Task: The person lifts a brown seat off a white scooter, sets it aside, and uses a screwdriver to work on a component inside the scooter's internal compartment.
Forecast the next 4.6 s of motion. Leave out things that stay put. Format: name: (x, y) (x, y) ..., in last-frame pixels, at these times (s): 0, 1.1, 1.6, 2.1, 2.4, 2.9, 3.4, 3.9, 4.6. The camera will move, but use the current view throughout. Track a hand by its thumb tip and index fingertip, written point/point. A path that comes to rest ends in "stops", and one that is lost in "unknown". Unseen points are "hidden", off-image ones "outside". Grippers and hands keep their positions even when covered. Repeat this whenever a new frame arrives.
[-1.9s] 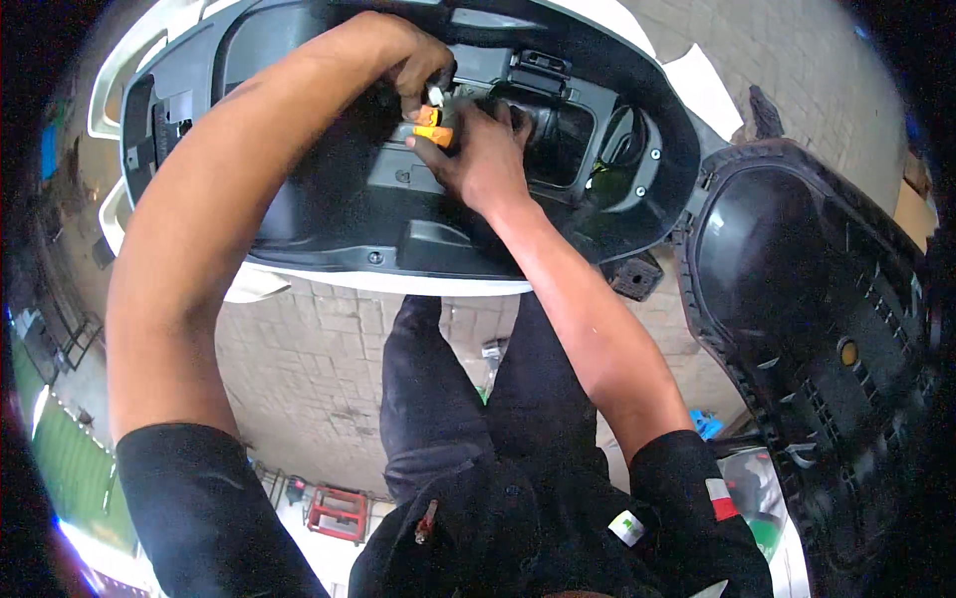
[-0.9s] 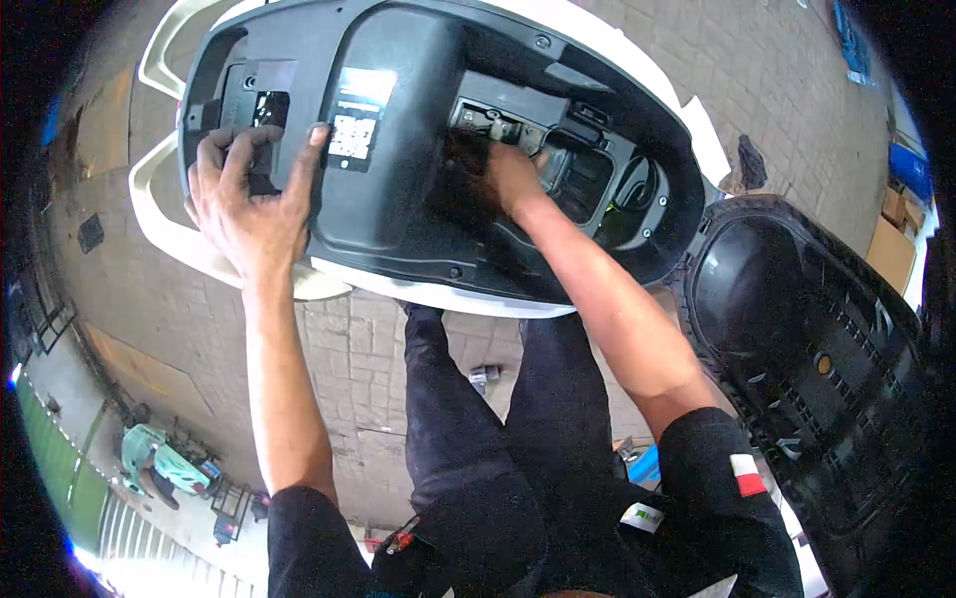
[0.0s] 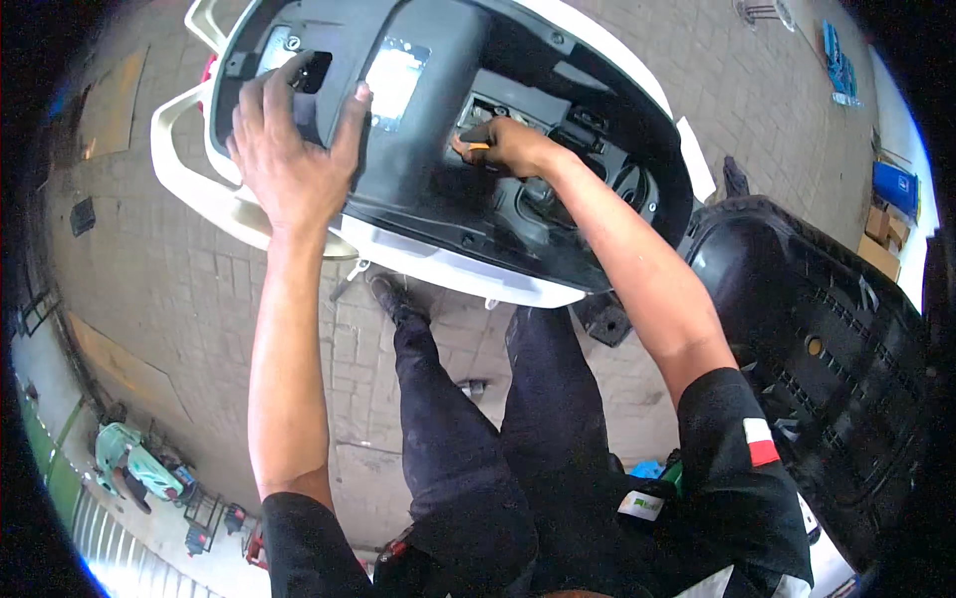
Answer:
orange electrical connector: (476, 147) (492, 162) (490, 163) (485, 164) (489, 164) (494, 163) (485, 162) (477, 153) (478, 155)
left hand: (364, 85)/(313, 69) (455, 171)/(457, 160) (455, 160)/(458, 160) (448, 182)/(448, 167) (452, 178)/(452, 164) (453, 180)/(458, 171) (450, 173)/(453, 159) (441, 153)/(453, 146) (441, 147)/(450, 145)
right hand: (463, 154)/(467, 148) (489, 171)/(490, 154) (484, 179)/(492, 159) (484, 180)/(488, 161) (489, 178)/(490, 161) (492, 173)/(495, 154) (482, 173)/(493, 156) (478, 161)/(504, 144) (488, 173)/(495, 159)

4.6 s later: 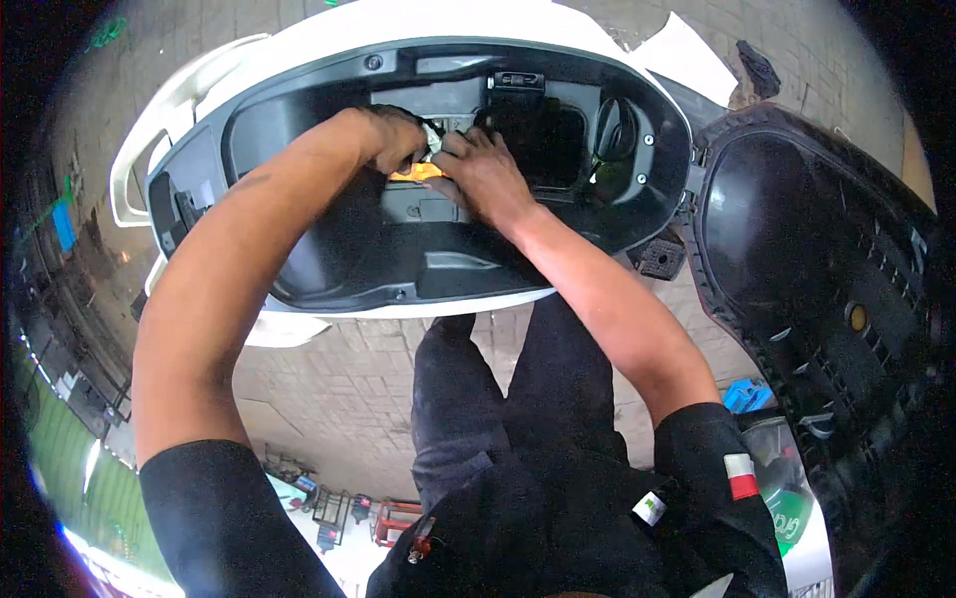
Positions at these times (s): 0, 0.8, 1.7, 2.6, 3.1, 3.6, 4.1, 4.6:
left hand: (389, 171)/(401, 162) (378, 182)/(400, 173) (406, 140)/(429, 117) (405, 146)/(433, 114) (375, 134)/(399, 114) (404, 154)/(416, 133) (405, 143)/(422, 129) (410, 141)/(426, 119)
right hand: (439, 182)/(442, 162) (442, 191)/(431, 175) (428, 193)/(443, 154) (439, 160)/(445, 148) (439, 164)/(445, 152) (441, 163)/(448, 152) (433, 166)/(438, 152) (439, 156)/(440, 154)

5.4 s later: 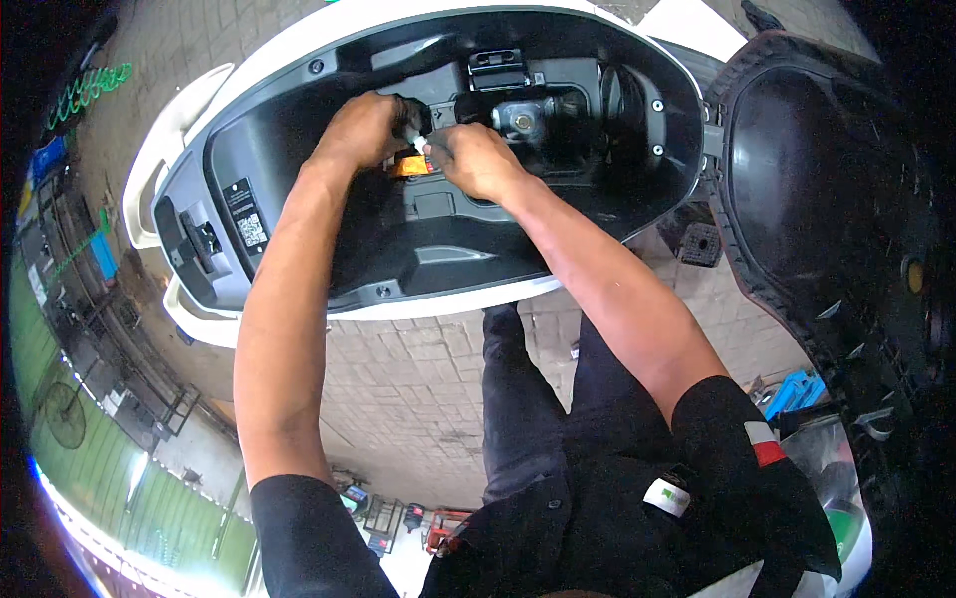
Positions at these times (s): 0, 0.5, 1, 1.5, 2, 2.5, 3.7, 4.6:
orange electrical connector: (412, 166) (412, 166) (412, 166) (412, 166) (412, 166) (425, 166) (432, 149) hidden
left hand: (394, 139)/(404, 122) (398, 140)/(414, 119) (401, 151)/(422, 134) (381, 167)/(379, 169) (399, 155)/(395, 142) (401, 178)/(400, 148) (434, 391)/(433, 383) (476, 442)/(474, 437)

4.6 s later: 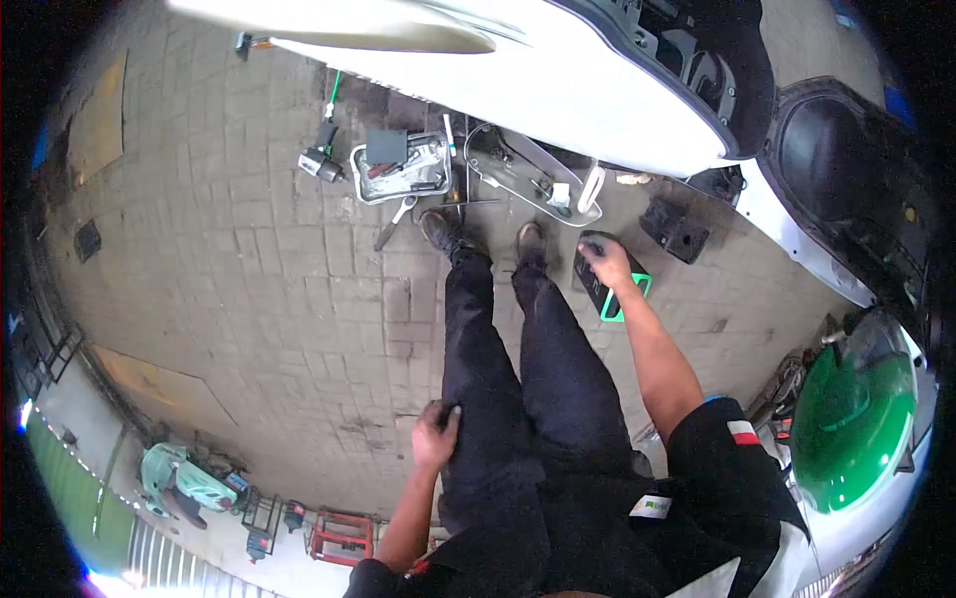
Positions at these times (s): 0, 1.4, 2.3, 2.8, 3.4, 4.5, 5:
handful of small screws: hidden (513, 153) (505, 152) (510, 161) (504, 160) (459, 282) (464, 273)
left hand: (457, 409)/(450, 404) (527, 289)/(522, 277) (517, 281)/(509, 270) (512, 283)/(506, 271) (515, 277)/(506, 268) (443, 272)/(457, 264) (448, 269)/(449, 259)
right hand: (579, 246)/(583, 241) (514, 151)/(517, 145) (498, 155)/(511, 150) (507, 166)/(508, 153) (506, 163)/(502, 155) (467, 293)/(460, 272) (534, 253)/(541, 251)

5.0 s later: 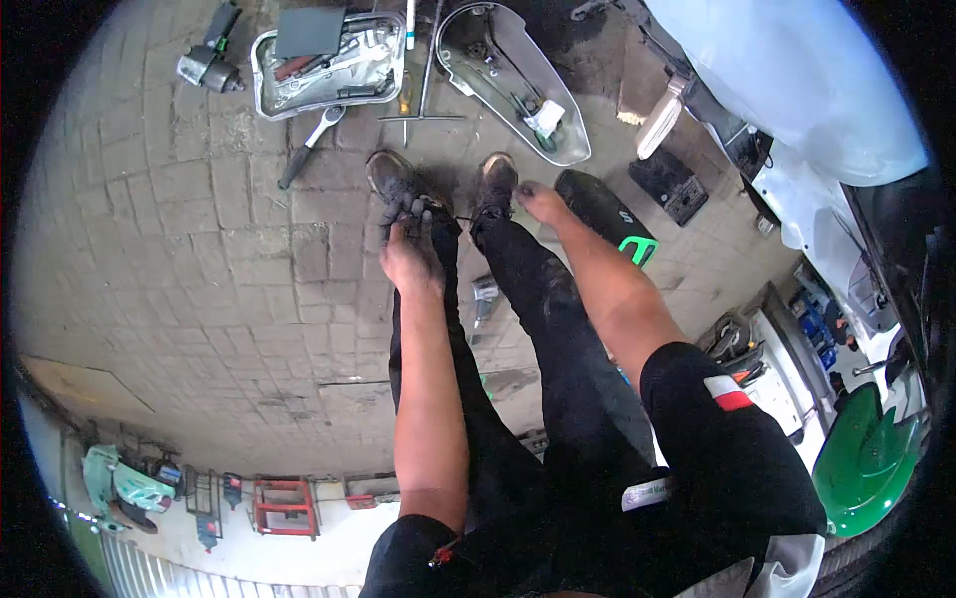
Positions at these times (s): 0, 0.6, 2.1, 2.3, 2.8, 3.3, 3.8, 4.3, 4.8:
green and black screwdriver: hidden hidden (781, 381) (878, 487) hidden hidden hidden hidden hidden
handful of small screws: (414, 227) (405, 237) (456, 425) (454, 550) outside hidden hidden (891, 339) hidden
left hand: (391, 222)/(391, 206) (403, 218)/(410, 211) (492, 424)/(475, 390) (518, 550)/(501, 512) outside unknown
right hand: (500, 197)/(506, 193) (512, 275)/(509, 276) (667, 505)/(669, 482) outside/(779, 571) unknown

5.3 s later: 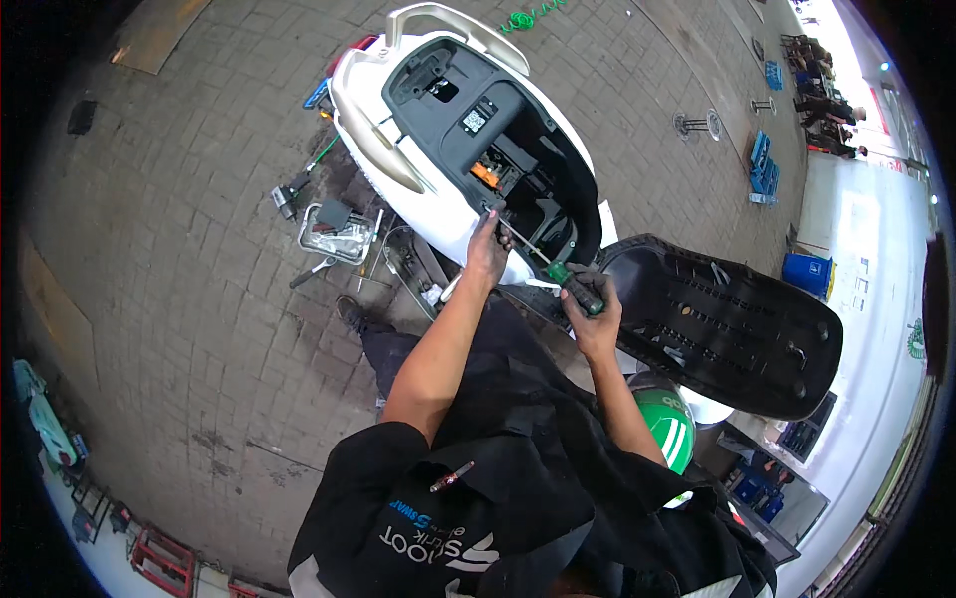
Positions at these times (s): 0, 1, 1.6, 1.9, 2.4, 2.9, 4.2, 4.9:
green and black screwdriver: (556, 272) (548, 210) (548, 197) (548, 197) (546, 199) (547, 199) (544, 196) (552, 201)
left hand: (494, 208)/(504, 206) (491, 199)/(499, 206) (507, 186)/(524, 196) (504, 184)/(516, 196) (500, 189)/(519, 187) (498, 187)/(517, 188) (496, 186)/(505, 198) (501, 189)/(516, 196)
right hand: (565, 291)/(579, 278) (560, 224)/(574, 199) (576, 198)/(594, 171) (572, 199)/(600, 178) (563, 220)/(579, 185) (568, 215)/(585, 178) (565, 215)/(580, 189) (579, 212)/(591, 189)

